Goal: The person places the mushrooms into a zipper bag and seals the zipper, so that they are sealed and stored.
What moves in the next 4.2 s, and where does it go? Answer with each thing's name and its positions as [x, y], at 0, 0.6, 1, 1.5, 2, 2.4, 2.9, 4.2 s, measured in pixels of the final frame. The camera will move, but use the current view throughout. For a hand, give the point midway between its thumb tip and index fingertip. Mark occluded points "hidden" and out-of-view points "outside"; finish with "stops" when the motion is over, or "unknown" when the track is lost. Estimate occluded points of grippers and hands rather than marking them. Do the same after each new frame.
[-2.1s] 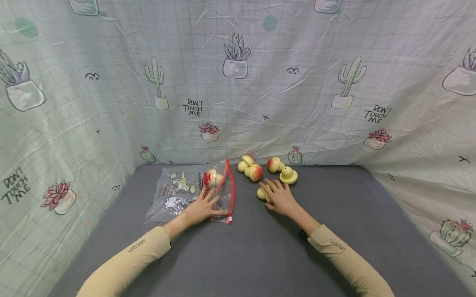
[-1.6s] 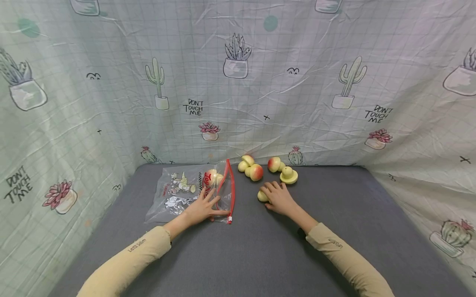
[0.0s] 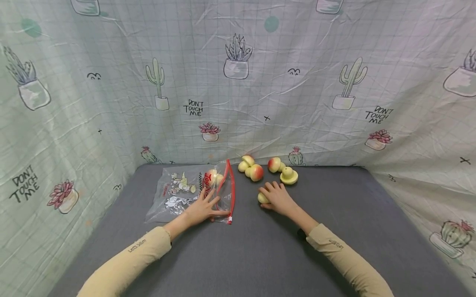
yellow toy mushroom with red cap: [264, 198] [265, 197] [264, 198] [267, 197] [271, 197] [272, 197] [269, 195] [248, 189]
right hand: [258, 199] [260, 199] [262, 199] [265, 198] [272, 199] [274, 199] [270, 197] [248, 191]

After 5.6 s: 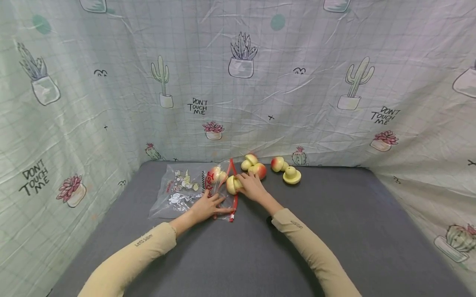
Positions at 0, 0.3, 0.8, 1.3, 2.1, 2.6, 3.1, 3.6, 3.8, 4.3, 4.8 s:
yellow toy mushroom with red cap: [234, 185] [233, 183] [232, 182] [230, 181] [231, 180] [232, 180] [232, 179] [227, 178] [227, 178] [225, 177] [223, 176]
yellow toy mushroom with red cap: [218, 175] [218, 175] [218, 175] [218, 175] [218, 175] [218, 175] [216, 173] [211, 172] [210, 172] [209, 172] [205, 173]

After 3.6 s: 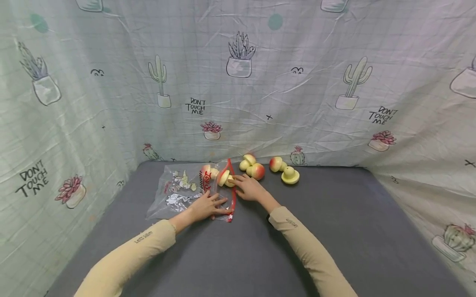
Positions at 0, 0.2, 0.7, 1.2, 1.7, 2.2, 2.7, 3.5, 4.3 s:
yellow toy mushroom with red cap: [225, 178] [225, 178] [224, 177] [221, 176] [220, 176] [220, 176] [220, 175] [217, 174] [215, 175]
yellow toy mushroom with red cap: [210, 172] [209, 172] [207, 172] [204, 173] [202, 173] [202, 172] [202, 172] [198, 173] [197, 175]

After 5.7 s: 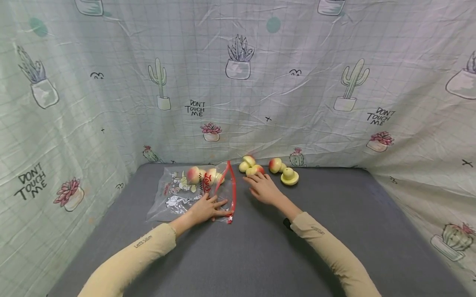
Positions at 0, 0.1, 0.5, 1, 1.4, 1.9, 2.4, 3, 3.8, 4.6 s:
right hand: [244, 185] [247, 184] [258, 181] [273, 176] [283, 173] [286, 170] [284, 170] [284, 172] [284, 175] [289, 177]

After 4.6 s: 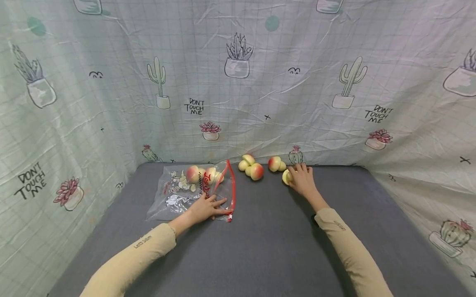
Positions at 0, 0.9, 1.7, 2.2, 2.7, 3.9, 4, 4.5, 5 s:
yellow toy mushroom with red cap: [289, 177] [289, 178] [279, 177] [271, 179] [264, 180] [247, 182] [245, 182] [238, 184] [232, 183]
right hand: [288, 175] [290, 178] [281, 176] [274, 178] [267, 180] [249, 182] [248, 182] [241, 184] [235, 183]

